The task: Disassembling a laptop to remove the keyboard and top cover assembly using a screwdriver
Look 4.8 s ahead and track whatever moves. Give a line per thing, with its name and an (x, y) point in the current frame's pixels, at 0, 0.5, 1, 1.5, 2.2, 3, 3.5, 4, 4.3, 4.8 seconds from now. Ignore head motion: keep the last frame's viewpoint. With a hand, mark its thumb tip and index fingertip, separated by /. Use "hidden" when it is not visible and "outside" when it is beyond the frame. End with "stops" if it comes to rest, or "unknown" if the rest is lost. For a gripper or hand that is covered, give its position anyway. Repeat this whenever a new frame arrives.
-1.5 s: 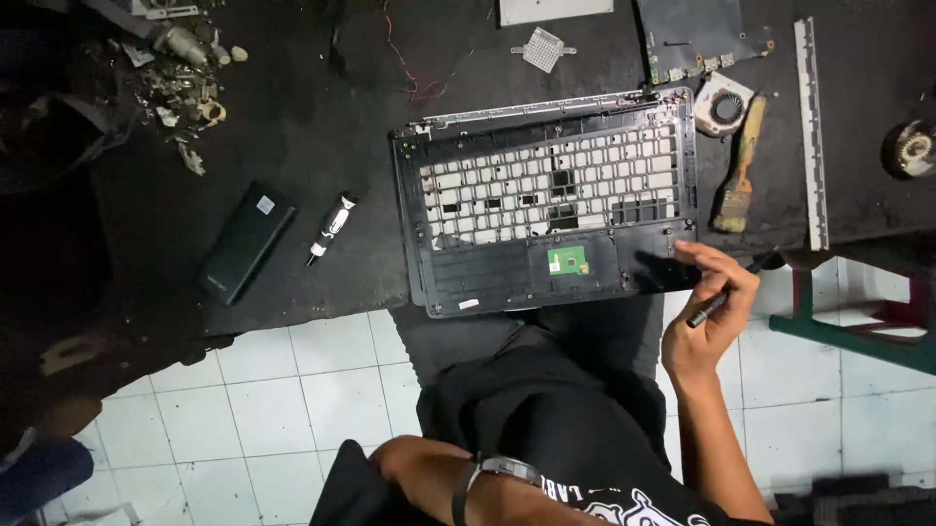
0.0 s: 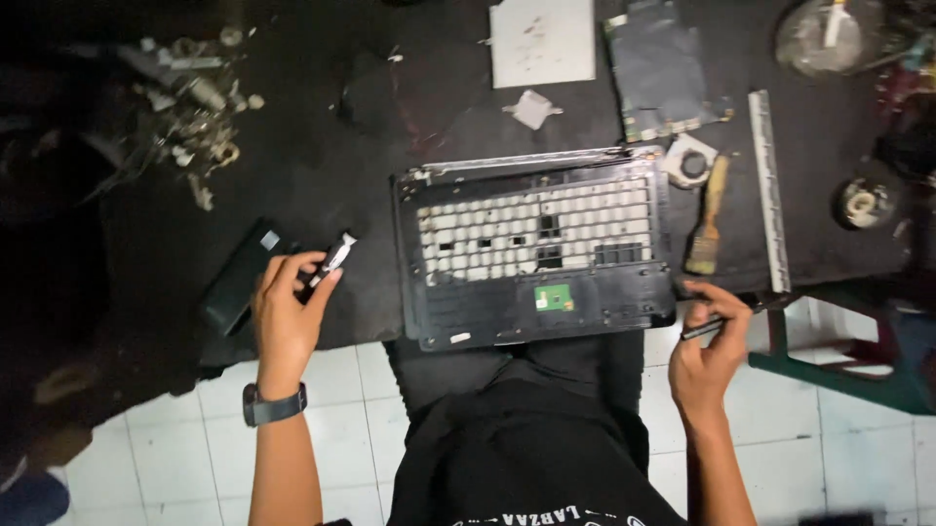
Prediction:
small white and black glue tube: (332, 259) (474, 144) (438, 27) (453, 19) stops
black laptop top cover with green touchpad board: (537, 253) (537, 253) (537, 253) (537, 253) (537, 253) (534, 240) (535, 226) (511, 224) (506, 223) (497, 219)
black screwdriver: (720, 323) (718, 323) (736, 340) (724, 329) (725, 313) (725, 337) (708, 333) (676, 326) (669, 327) (658, 328)
left hand: (334, 276)/(324, 260) (466, 161)/(465, 146) (429, 39)/(431, 22) (454, 39)/outside (411, 359)/(418, 357) (426, 330)/(420, 317) (495, 329)/(496, 322) (509, 321)/(512, 303) (521, 325)/(520, 294) (537, 322)/(529, 279)
right hand: (705, 307)/(706, 315) (703, 298)/(703, 312) (715, 326)/(715, 332) (697, 317)/(698, 325) (671, 301)/(706, 316) (677, 317)/(718, 338) (672, 315)/(700, 339) (638, 310)/(671, 335) (627, 307)/(660, 332) (625, 313)/(654, 336)

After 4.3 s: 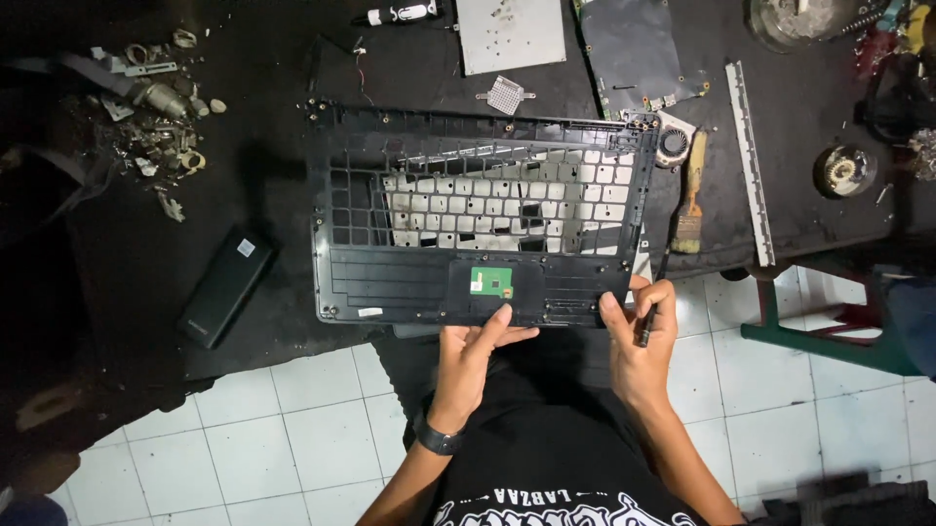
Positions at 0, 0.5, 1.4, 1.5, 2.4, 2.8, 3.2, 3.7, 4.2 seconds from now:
black laptop top cover with green touchpad board: (480, 219) (469, 216) (491, 220) (489, 220) (467, 239) (272, 259) (253, 266) (252, 264) (231, 275)
silver metal keyboard plate: (510, 229) (510, 229) (510, 229) (510, 229) (510, 229) (510, 229) (525, 241) (544, 261) (552, 265)
black screwdriver: (652, 310) (643, 312) (657, 307) (656, 308) (640, 311) (708, 307) (678, 308) (704, 342) (733, 337)
left hand: (505, 322)/(502, 290) (519, 318)/(507, 274) (453, 303)/(499, 293) (452, 300)/(490, 281) (420, 302)/(466, 287) (279, 344)/(273, 300) (240, 350)/(235, 302) (240, 346)/(232, 302) (221, 358)/(215, 313)
right hand: (609, 294)/(644, 315) (609, 299)/(639, 319) (629, 287)/(658, 310) (625, 289)/(657, 312) (608, 296)/(639, 315) (663, 289)/(683, 314) (636, 292)/(667, 318) (666, 313)/(708, 341) (688, 322)/(723, 337)

